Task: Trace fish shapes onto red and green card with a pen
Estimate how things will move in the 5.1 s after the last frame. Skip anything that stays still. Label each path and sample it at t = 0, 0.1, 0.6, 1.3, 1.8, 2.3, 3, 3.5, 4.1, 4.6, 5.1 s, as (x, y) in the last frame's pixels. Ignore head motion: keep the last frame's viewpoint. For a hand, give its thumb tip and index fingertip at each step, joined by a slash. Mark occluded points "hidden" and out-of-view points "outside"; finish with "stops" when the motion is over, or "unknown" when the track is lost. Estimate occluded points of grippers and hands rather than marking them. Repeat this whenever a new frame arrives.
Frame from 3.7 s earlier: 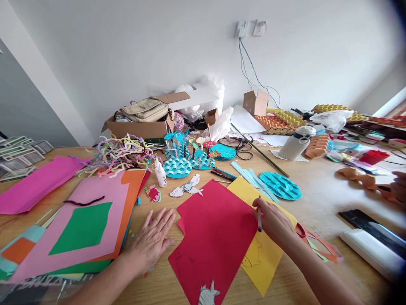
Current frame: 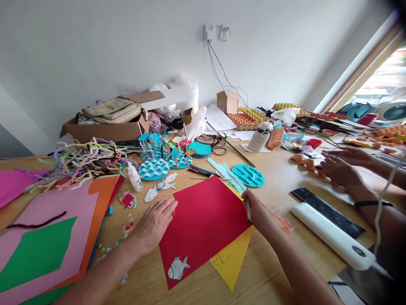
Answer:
red card sheet: (203, 225) (204, 222) (204, 219) (209, 214) stops
clear pen with black ends: (249, 211) (249, 211) (266, 233) (205, 252) (200, 256) (200, 258) (211, 254) (206, 239) (201, 261) (201, 256) (200, 258)
white paper fish template: (178, 269) (181, 267) (176, 260) stops
left hand: (167, 215)/(178, 205) (160, 224)/(176, 216) (146, 260)/(168, 259) (158, 241)/(171, 254) (162, 250)/(169, 264) (162, 252)/(173, 261) (167, 254)/(173, 264) (166, 259)/(174, 265) (166, 252)/(174, 267) (171, 259)/(175, 266) (173, 259)/(176, 265)
right hand: (245, 203)/(243, 201) (246, 205)/(243, 201) (235, 209)/(232, 212) (187, 251)/(184, 252) (184, 257)/(180, 259) (185, 255)/(181, 259) (188, 248)/(189, 253) (186, 236)/(183, 236) (186, 268)/(182, 270) stops

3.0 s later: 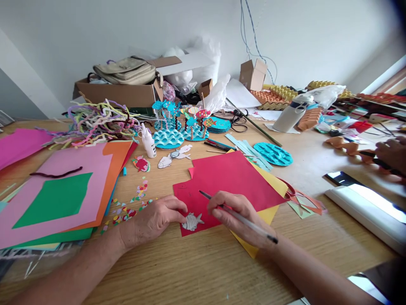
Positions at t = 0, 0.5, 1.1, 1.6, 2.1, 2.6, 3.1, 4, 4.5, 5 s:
clear pen with black ends: (238, 217) (231, 202) (222, 224) (222, 221) (220, 222) (220, 221) (218, 223) (219, 223) (219, 222) (216, 225)
left hand: (183, 214)/(189, 225) (183, 218)/(190, 226) (182, 213)/(190, 228) (188, 219)/(191, 227) stops
right hand: (210, 209)/(210, 214) (208, 197)/(204, 197) (205, 228)/(201, 230) (206, 229)/(200, 232) (204, 229)/(199, 233) (203, 229)/(199, 233) (201, 228)/(196, 233) (202, 229)/(198, 233) (203, 229)/(200, 233) (199, 228)/(194, 232)

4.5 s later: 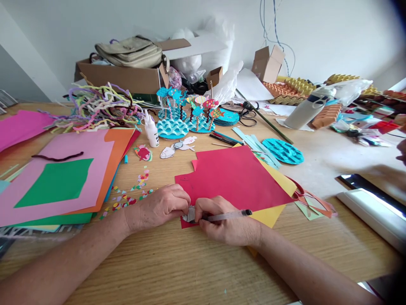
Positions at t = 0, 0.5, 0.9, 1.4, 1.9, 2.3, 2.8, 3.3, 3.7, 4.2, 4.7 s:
left hand: (193, 211)/(193, 220) (192, 211)/(190, 221) (191, 210)/(191, 220) (191, 210)/(190, 220) (179, 201)/(187, 215) (178, 249)/(189, 254) (193, 257)/(198, 233) (190, 252)/(197, 233) stops
right hand: (205, 223)/(201, 227) (200, 221)/(194, 225) (199, 221)/(192, 224) stops

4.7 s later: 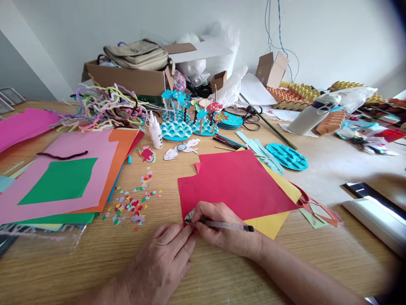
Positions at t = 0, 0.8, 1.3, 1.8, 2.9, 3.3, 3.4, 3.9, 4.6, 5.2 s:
clear pen with black ends: (220, 225) (220, 223) (220, 222) (220, 221) (224, 209) (220, 212) (218, 212) (215, 215) (218, 211) (220, 209)
left hand: (195, 255)/(199, 235) (193, 253)/(200, 235) (194, 253)/(199, 235) (196, 249)/(202, 233) (194, 249)/(200, 239) (193, 247)/(200, 236) (193, 248)/(201, 236) (193, 248)/(201, 235) (195, 248)/(199, 236) (198, 248)/(201, 230)
right hand: (201, 225)/(194, 227) (200, 224)/(193, 225) (201, 222)/(195, 223) (203, 221)/(196, 221) (202, 215)/(201, 217) (200, 217)/(198, 218) (199, 217)/(196, 219) (198, 221)/(192, 222) (201, 215)/(198, 216) (203, 214)/(200, 214)

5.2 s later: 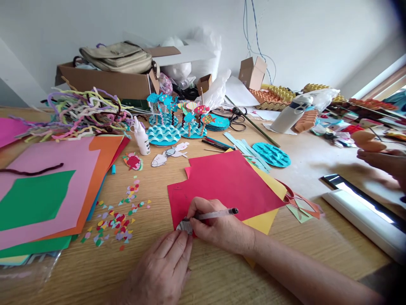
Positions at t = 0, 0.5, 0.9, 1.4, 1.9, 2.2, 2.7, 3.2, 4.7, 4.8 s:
clear pen with black ends: (211, 215) (211, 214) (212, 214) (213, 210) (212, 216) (213, 216) (215, 217) (216, 220) stops
left hand: (191, 261)/(194, 240) (193, 258)/(193, 235) (192, 259)/(193, 236) (191, 257)/(193, 234) (195, 255)/(195, 232) (192, 257)/(195, 232) (189, 253)/(194, 230) (187, 250)/(194, 232) (184, 248)/(193, 231) (184, 248)/(192, 231)
right hand: (195, 223)/(191, 223) (196, 221)/(193, 223) (196, 221)/(194, 222) (196, 218)/(195, 219) (197, 221)/(194, 223) (198, 221)/(195, 222) (199, 220)/(197, 221) (199, 221)/(198, 223) stops

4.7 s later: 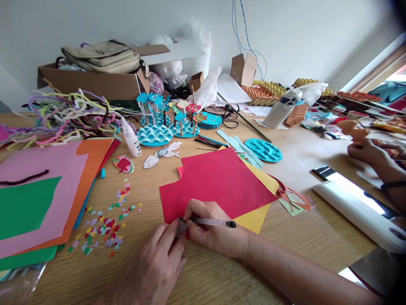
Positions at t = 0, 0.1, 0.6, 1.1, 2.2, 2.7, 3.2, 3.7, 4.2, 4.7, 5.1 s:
clear pen with black ends: (209, 222) (210, 220) (212, 217) (210, 219) (212, 221) (212, 224) (216, 235) (218, 232) (216, 234) (218, 231) (217, 237)

